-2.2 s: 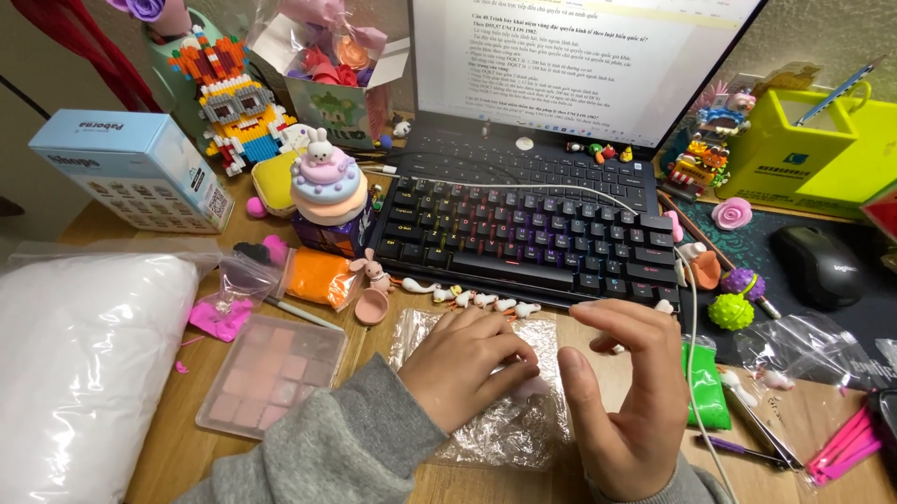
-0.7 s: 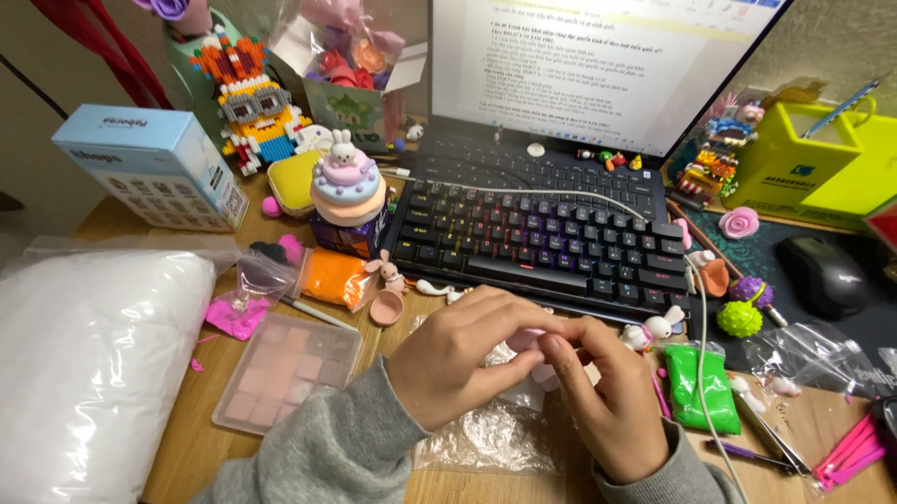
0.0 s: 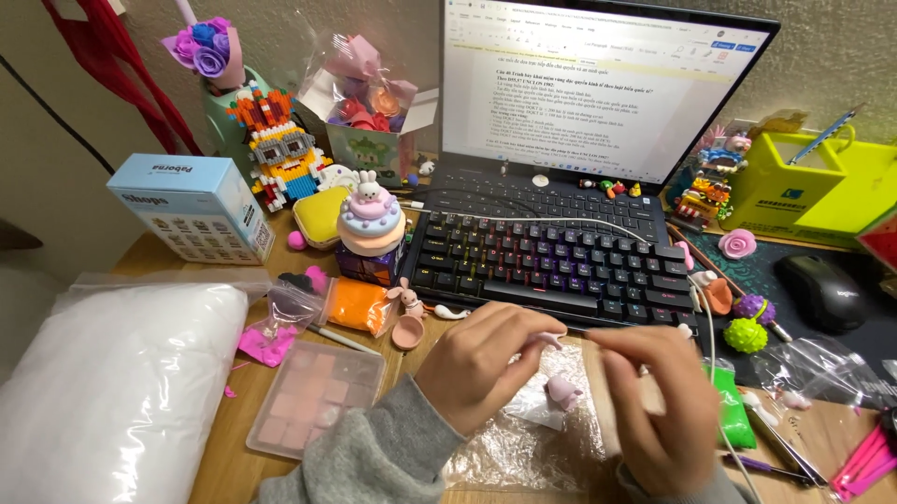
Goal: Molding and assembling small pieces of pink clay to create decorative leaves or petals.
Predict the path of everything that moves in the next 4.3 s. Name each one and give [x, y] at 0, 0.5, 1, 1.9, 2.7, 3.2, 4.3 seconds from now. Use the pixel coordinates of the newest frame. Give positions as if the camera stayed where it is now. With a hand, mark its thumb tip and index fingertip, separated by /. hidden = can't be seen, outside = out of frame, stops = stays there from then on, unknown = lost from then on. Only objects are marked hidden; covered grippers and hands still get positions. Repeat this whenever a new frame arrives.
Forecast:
small pale pink clay petal: [548, 339] [529, 357] [511, 354] [547, 342] [545, 380] hidden [584, 339]
left hand: [540, 346]/[558, 332] [528, 327]/[540, 316] [527, 312]/[525, 301] [556, 352]/[552, 340] [549, 395]/[540, 385] [573, 355]/[571, 352] [508, 376]/[501, 375]
right hand: [608, 364]/[593, 345] [586, 429]/[575, 387] [525, 368]/[547, 337] [558, 352]/[571, 373] [556, 376]/[550, 399] [576, 354]/[554, 357] [595, 333]/[567, 304]

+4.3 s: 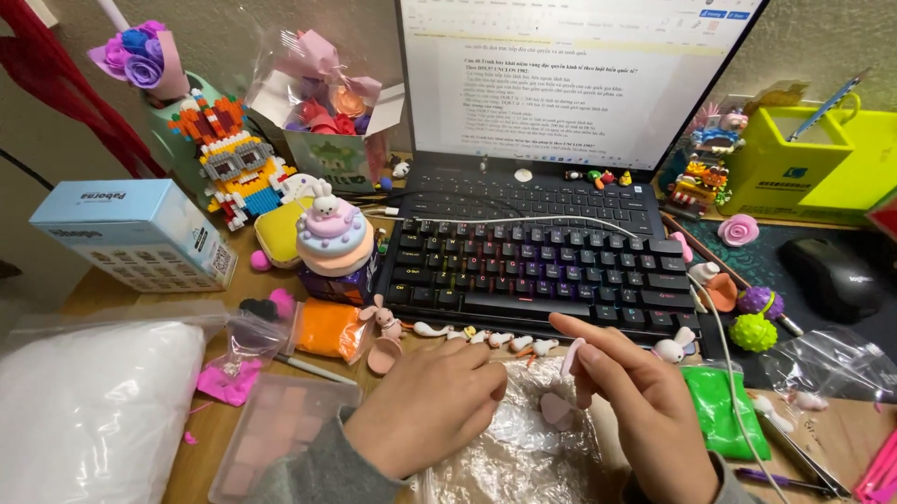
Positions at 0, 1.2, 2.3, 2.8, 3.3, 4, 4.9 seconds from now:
small pale pink clay petal: [572, 356] [539, 367] [544, 369] [548, 363] [549, 362] [534, 356] [542, 373]
left hand: [492, 398]/[484, 397] [534, 372]/[537, 360] [538, 371]/[545, 368] [540, 375]/[535, 369] [539, 372]/[548, 355] [530, 362]/[544, 351] [531, 374]/[531, 382]
right hand: [583, 349]/[552, 316] [551, 379]/[541, 331] [567, 363]/[545, 373] [553, 373]/[542, 368] [558, 372]/[542, 369] [550, 374]/[546, 369] [537, 387]/[527, 357]

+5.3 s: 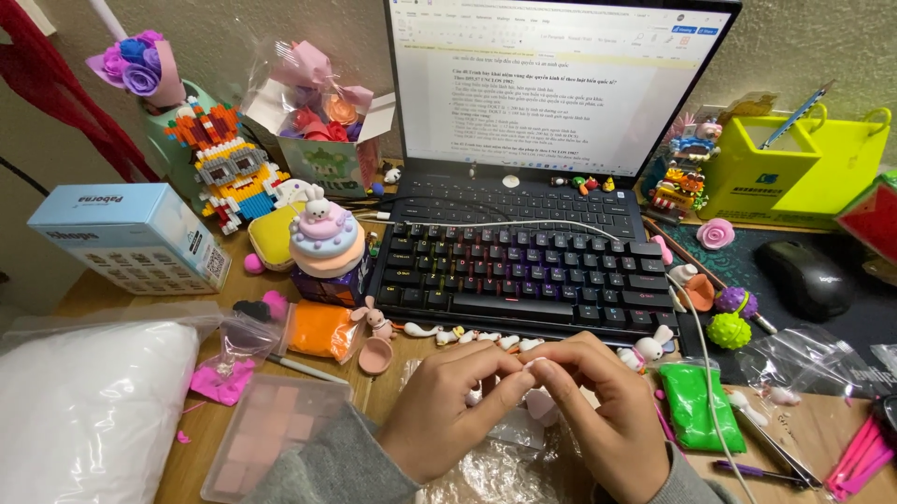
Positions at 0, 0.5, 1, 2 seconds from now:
left hand: [527, 376]/[526, 389] [520, 370]/[526, 375] [511, 363]/[515, 383] [521, 373]/[538, 345]
right hand: [539, 367]/[524, 363] [543, 370]/[523, 342] [530, 377]/[519, 348] [541, 366]/[536, 373]

